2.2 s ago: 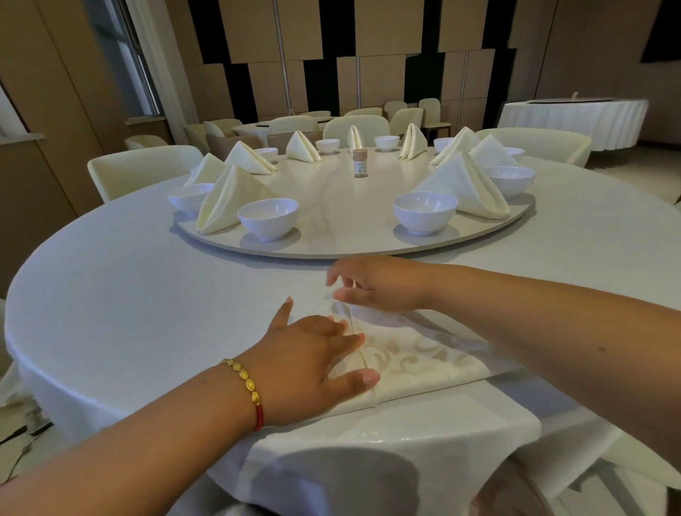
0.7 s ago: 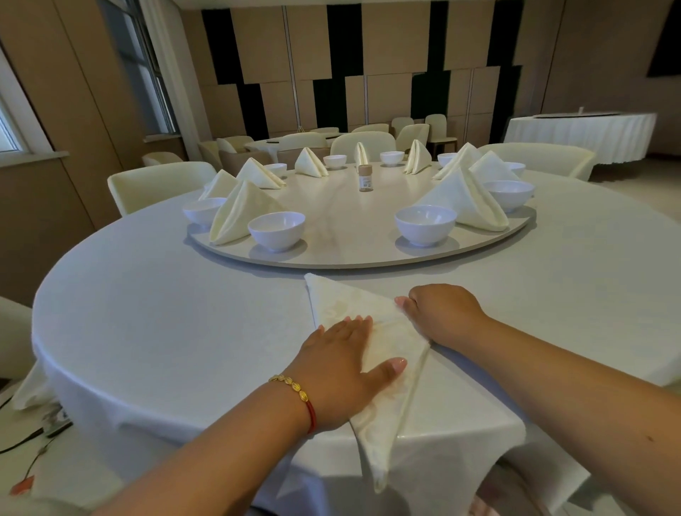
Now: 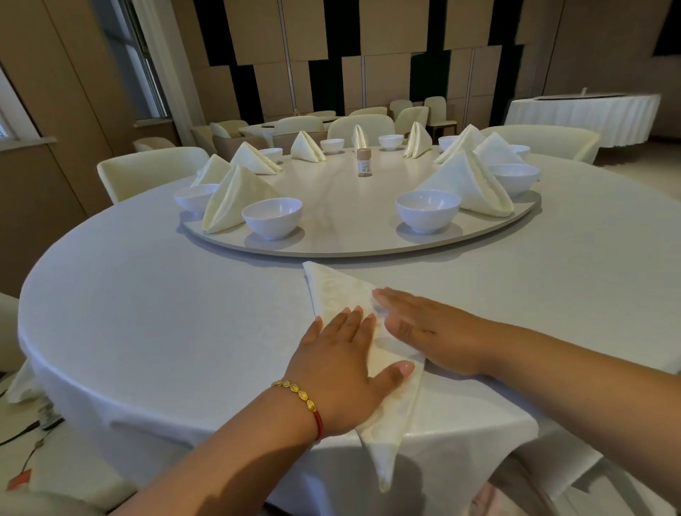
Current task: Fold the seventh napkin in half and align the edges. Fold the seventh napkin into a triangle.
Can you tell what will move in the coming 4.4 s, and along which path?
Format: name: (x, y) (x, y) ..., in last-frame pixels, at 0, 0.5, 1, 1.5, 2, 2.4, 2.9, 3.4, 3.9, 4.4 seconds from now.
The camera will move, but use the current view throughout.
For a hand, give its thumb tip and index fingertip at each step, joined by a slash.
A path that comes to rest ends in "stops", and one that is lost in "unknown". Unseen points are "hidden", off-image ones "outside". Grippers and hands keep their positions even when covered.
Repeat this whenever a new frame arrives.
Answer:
cream cloth napkin: (378, 343) (371, 348) (371, 339) (358, 296) (349, 299) (350, 299) (355, 298) (353, 297) (337, 306) (334, 299)
left hand: (405, 362)/(378, 306) (359, 369)/(371, 323) (358, 360)/(366, 350) (316, 281)/(311, 310) (307, 294)/(309, 304) (308, 287)/(301, 281) (356, 305)/(338, 272) (362, 311)/(340, 273) (326, 286)/(323, 264) (334, 303)/(332, 273)
right hand: (381, 323)/(367, 290) (388, 340)/(371, 300) (391, 329)/(375, 299) (392, 302)/(412, 311) (384, 277)/(404, 292) (387, 284)/(392, 294) (384, 284)/(393, 294) (355, 246)/(349, 236) (335, 311)/(333, 282) (331, 319)/(333, 284)

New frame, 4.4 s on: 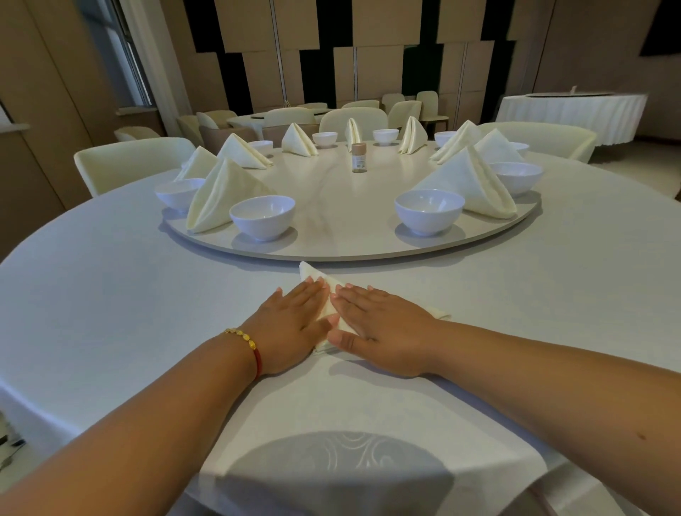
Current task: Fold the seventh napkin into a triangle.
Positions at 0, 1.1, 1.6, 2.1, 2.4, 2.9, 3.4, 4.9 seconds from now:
cream cloth napkin: (332, 311) (342, 307) (339, 304) (364, 278) (377, 208) (347, 218) (349, 210) (352, 200)
left hand: (331, 315)/(329, 280) (335, 326)/(331, 291) (325, 325)/(331, 316) (307, 209)/(322, 233) (320, 230)/(319, 255) (332, 246)/(327, 253) (341, 187)/(340, 199) (341, 201)/(349, 229)
right hand: (330, 336)/(330, 293) (357, 376)/(344, 314) (351, 346)/(341, 311) (364, 250)/(391, 262) (383, 176)/(396, 193) (357, 184)/(357, 187) (350, 201)/(374, 181) (353, 222)/(354, 220)

